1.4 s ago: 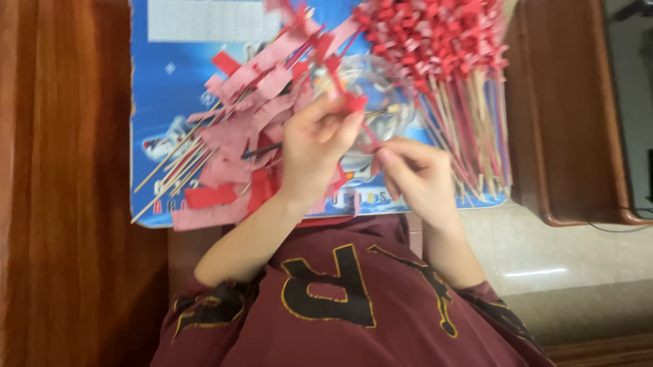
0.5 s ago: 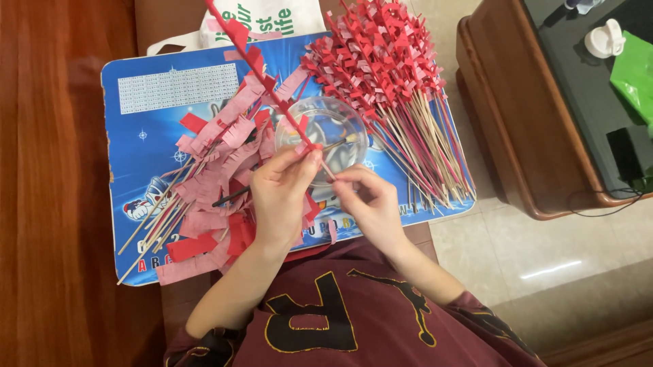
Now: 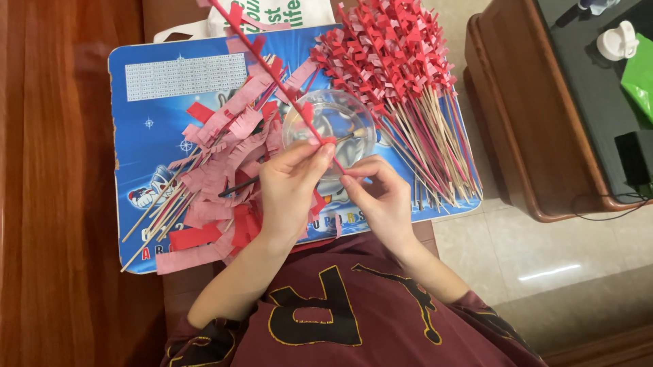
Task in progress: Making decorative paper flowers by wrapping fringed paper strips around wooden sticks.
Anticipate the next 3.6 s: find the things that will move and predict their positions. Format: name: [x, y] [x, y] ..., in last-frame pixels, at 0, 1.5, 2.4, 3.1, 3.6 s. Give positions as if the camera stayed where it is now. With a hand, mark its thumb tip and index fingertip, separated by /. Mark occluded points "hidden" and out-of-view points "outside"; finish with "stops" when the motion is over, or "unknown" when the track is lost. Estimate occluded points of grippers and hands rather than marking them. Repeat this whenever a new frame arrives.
red and pink paper-wrapped flower stick: [273, 76] [282, 82] [384, 63] hidden hidden
left hand: [328, 153]/[331, 143] [338, 165]/[337, 157] [269, 152]/[275, 133] [134, 155]/[131, 143] [165, 174]/[170, 161]
right hand: [344, 182]/[347, 173] [349, 183]/[348, 175] [416, 127]/[421, 126] [424, 133]/[418, 124] [430, 129]/[418, 119]

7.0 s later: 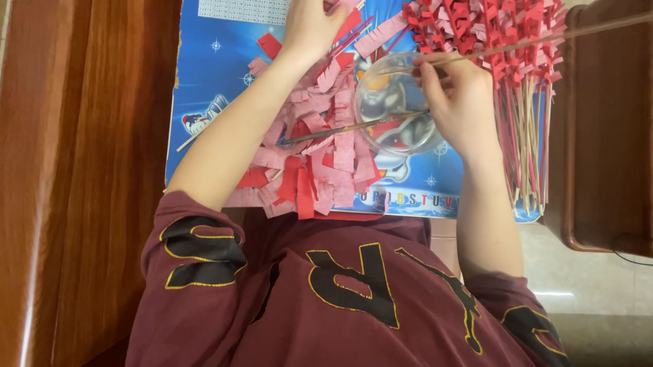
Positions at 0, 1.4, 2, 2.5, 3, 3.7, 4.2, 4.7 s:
bare wooden stick: [525, 43] [515, 69] [497, 63] [475, 15] [381, 5] [354, 8] [352, 11] [360, 11]
pink and red fringed paper strip: [335, 22] [321, 23] [317, 16] [316, 28] [328, 57] [325, 60] [323, 64] [321, 57]
left hand: [347, 4]/outside [329, 4]/[321, 1] [334, 7]/[324, 4] [314, 6]/[312, 5] [328, 22]/[322, 9] [325, 18]/outside [327, 27]/[322, 7] [325, 16]/[325, 2]
right hand: [428, 64]/[422, 59] [439, 72]/[434, 66] [437, 72]/[434, 69] [446, 46]/[428, 41] [346, 14]/[350, 15] [341, 14]/outside [342, 17]/[341, 4] [341, 18]/[341, 4]

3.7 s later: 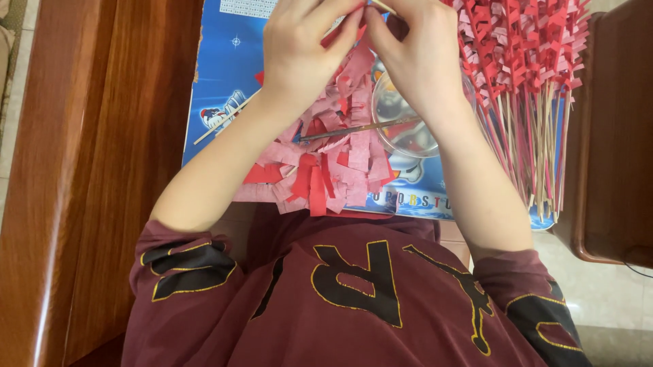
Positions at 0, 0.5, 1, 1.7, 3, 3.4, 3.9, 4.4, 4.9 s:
bare wooden stick: [386, 7] [384, 10] [392, 11] hidden hidden hidden hidden [474, 19] [460, 21]
pink and red fringed paper strip: [352, 59] [349, 64] [348, 56] [352, 65] [345, 55] [341, 60] [358, 81] [374, 76] [364, 87]
left hand: [355, 16]/outside [357, 25]/[354, 5] [357, 15]/[357, 0] [350, 22]/[358, 5] [342, 15]/[350, 5] [341, 13]/[344, 15] [364, 29]/[370, 13] [369, 35]/[367, 13] [360, 28]/[362, 13]
right hand: [372, 13]/outside [373, 16]/[373, 2] [371, 17]/[373, 2] [384, 7]/[396, 10] [392, 8]/[412, 35] [389, 12]/[409, 34] [388, 6]/[412, 37] [387, 23]/[408, 34] [396, 20]/[403, 16]

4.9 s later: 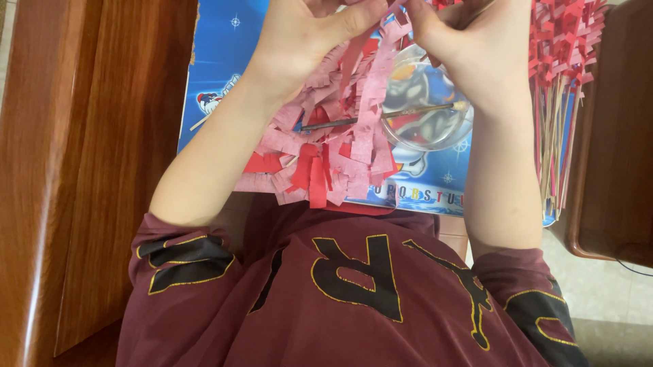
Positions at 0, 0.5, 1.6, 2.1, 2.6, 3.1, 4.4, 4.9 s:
bare wooden stick: [481, 8] [467, 9] [484, 13] [494, 14] [504, 14] [499, 12] hidden hidden
pink and red fringed paper strip: [375, 76] [354, 84] [353, 89] [342, 78] [354, 81] [369, 61] [384, 45] [365, 46]
left hand: [374, 13]/outside [373, 8]/outside [377, 20]/[384, 18] [374, 19]/[384, 8] [376, 28]/[380, 12] [376, 27]/[380, 10] [348, 9]/[336, 9] unknown
right hand: [412, 5]/[420, 2] [398, 15]/[415, 26] [405, 26]/[412, 16] [407, 24]/[413, 11] [413, 24]/[433, 11] outside/[446, 27] outside/[429, 24] outside/[415, 28]

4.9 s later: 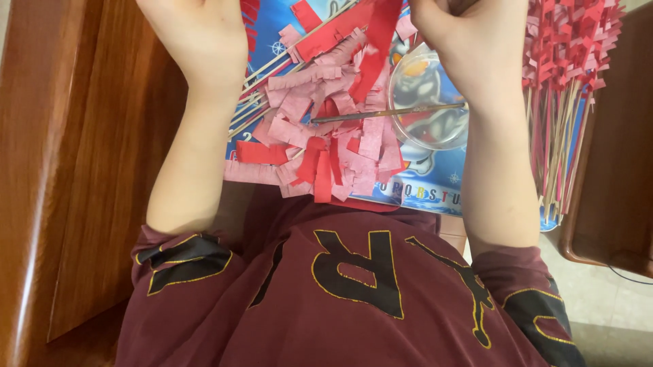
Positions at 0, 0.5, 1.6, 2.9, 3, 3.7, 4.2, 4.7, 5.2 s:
bare wooden stick: hidden [631, 27] [600, 160] [642, 151] [645, 151] [587, 131] [526, 143] [516, 143] [515, 143]
pink and red fringed paper strip: [380, 36] hidden [538, 96] [451, 10] [455, 19] [511, 89] [537, 81] [560, 63] [558, 80]
right hand: outside/[433, 19] outside/[543, 40] [597, 47]/[606, 49] outside outside [579, 153]/[604, 123] [519, 152]/[541, 119] [509, 149]/[533, 118] [508, 150]/[532, 122]

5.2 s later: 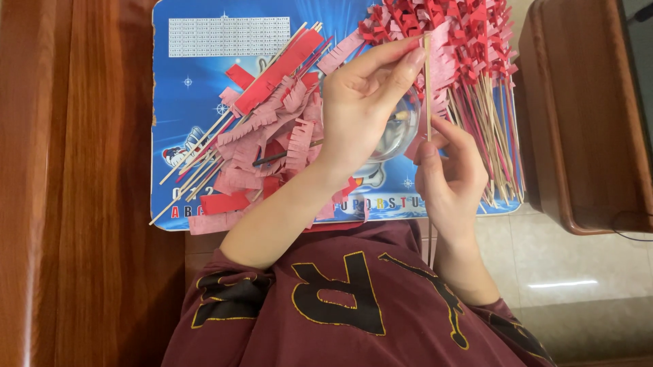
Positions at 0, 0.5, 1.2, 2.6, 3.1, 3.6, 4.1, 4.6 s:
bare wooden stick: [428, 141] [428, 139] [428, 143] [422, 162] [421, 169] [417, 168] [425, 157] [427, 159]
pink and red fringed paper strip: [437, 82] [438, 78] [441, 73] [438, 112] [441, 125] [445, 136] [444, 106] [446, 119]
left hand: [414, 64]/[418, 44] [415, 63]/[420, 48] [402, 63]/[421, 54] [407, 79]/[416, 65] [400, 79]/[410, 72] [401, 74]/[411, 63] [410, 81]/[422, 51] [414, 81]/[436, 73]
right hand: [425, 148]/[437, 119] [422, 147]/[433, 118] [422, 151]/[434, 122] [420, 164]/[425, 139] [418, 167]/[418, 141] [418, 163]/[413, 137] [430, 155]/[426, 125] [438, 157]/[419, 131]

